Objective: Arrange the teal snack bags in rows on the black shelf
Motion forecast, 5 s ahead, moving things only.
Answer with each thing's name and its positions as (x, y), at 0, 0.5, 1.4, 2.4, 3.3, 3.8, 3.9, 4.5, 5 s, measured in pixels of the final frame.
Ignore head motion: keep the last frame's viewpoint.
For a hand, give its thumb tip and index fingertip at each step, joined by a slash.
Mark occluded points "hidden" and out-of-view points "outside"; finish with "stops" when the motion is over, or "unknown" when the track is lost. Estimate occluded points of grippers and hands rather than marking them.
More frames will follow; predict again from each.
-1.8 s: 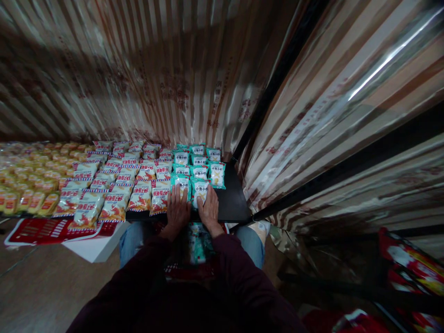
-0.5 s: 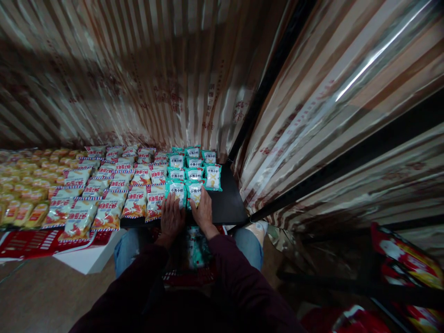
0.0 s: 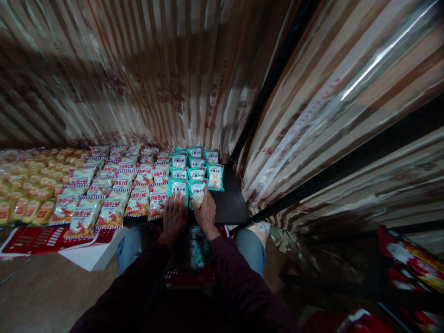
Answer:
left hand: (186, 209)/(186, 196) (186, 209)/(186, 197) (185, 215)/(184, 202) (193, 258)/(193, 252) unknown
right hand: (195, 200)/(206, 188) (196, 200)/(208, 189) (209, 212)/(217, 201) (190, 250)/(192, 249) (194, 251)/(194, 246) (194, 252)/(198, 239) (194, 252)/(198, 239) (197, 247)/(196, 244) (202, 246)/(199, 250)

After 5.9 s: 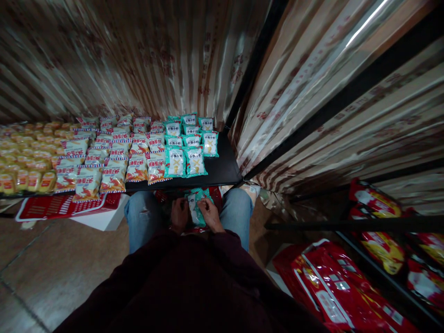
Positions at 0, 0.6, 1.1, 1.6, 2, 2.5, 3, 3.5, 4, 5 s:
left hand: (185, 202)/(187, 201) (194, 201)/(194, 200) stops
right hand: (198, 202)/(199, 205) (199, 201)/(195, 199) (199, 202)/(200, 195) (203, 200)/(201, 199) (207, 200)/(204, 197) (208, 199)/(206, 196) (208, 200)/(206, 195) (207, 201)/(203, 199) (200, 203)/(199, 197) (201, 205)/(200, 200)

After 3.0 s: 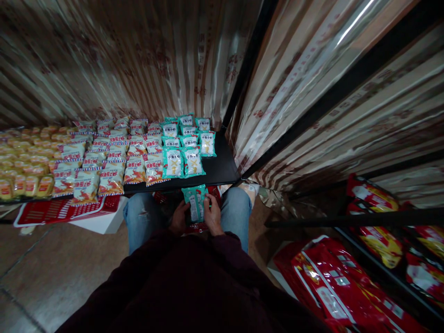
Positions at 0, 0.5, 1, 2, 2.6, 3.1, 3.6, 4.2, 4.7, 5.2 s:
teal snack bag: (196, 203) (195, 206) (193, 204) (202, 206) (198, 202) (199, 203) (201, 199) (209, 190) (216, 178) (218, 167)
left hand: (192, 203)/(192, 199) (194, 203)/(191, 201) (195, 201)/(189, 201) (194, 205)/(192, 200) (197, 203)/(191, 198) (198, 203)/(190, 199) (199, 199)/(194, 197) (208, 188)/(203, 185) (213, 177)/(210, 173) (214, 167)/(211, 163)
right hand: (207, 199)/(205, 195) (206, 201)/(201, 199) (199, 203)/(198, 197) (200, 205)/(199, 200) unknown

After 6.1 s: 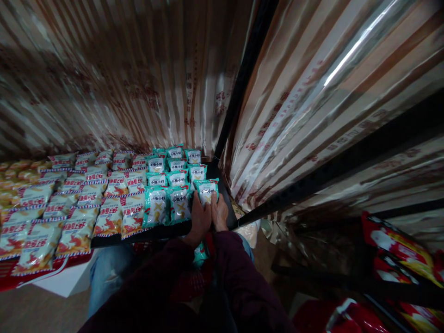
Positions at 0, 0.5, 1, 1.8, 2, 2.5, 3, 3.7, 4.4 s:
left hand: (205, 203)/(197, 192) (205, 201)/(194, 189) (204, 199)/(193, 189) (205, 200)/(196, 189) (204, 200)/(195, 189) (206, 201)/(195, 190) (208, 204)/(197, 194) (209, 204)/(199, 195) (219, 227)/(215, 215)
right hand: (215, 193)/(213, 197) (212, 191)/(209, 195) (209, 192)/(207, 194) (208, 193)/(207, 192) (208, 193)/(207, 192) (209, 193)/(210, 190) (210, 198)/(211, 193) (209, 201)/(211, 194) (208, 221)/(206, 209)

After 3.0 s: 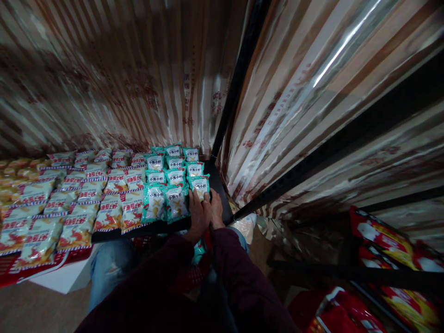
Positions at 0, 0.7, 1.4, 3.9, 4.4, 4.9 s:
left hand: (206, 199)/(195, 190) (206, 199)/(197, 191) (216, 220)/(212, 210) (190, 234)/(189, 238) unknown
right hand: (207, 194)/(209, 189) (206, 197)/(209, 190) (206, 215)/(204, 204) (188, 238)/(188, 228) unknown

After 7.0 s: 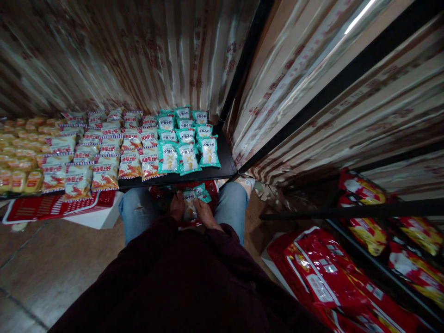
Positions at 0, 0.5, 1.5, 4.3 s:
left hand: (178, 192)/(182, 196) (190, 198)/(189, 193) (199, 200)/(199, 197) unknown
right hand: (194, 199)/(192, 206) (198, 196)/(198, 197) (202, 195)/(200, 193) (197, 203)/(195, 196)

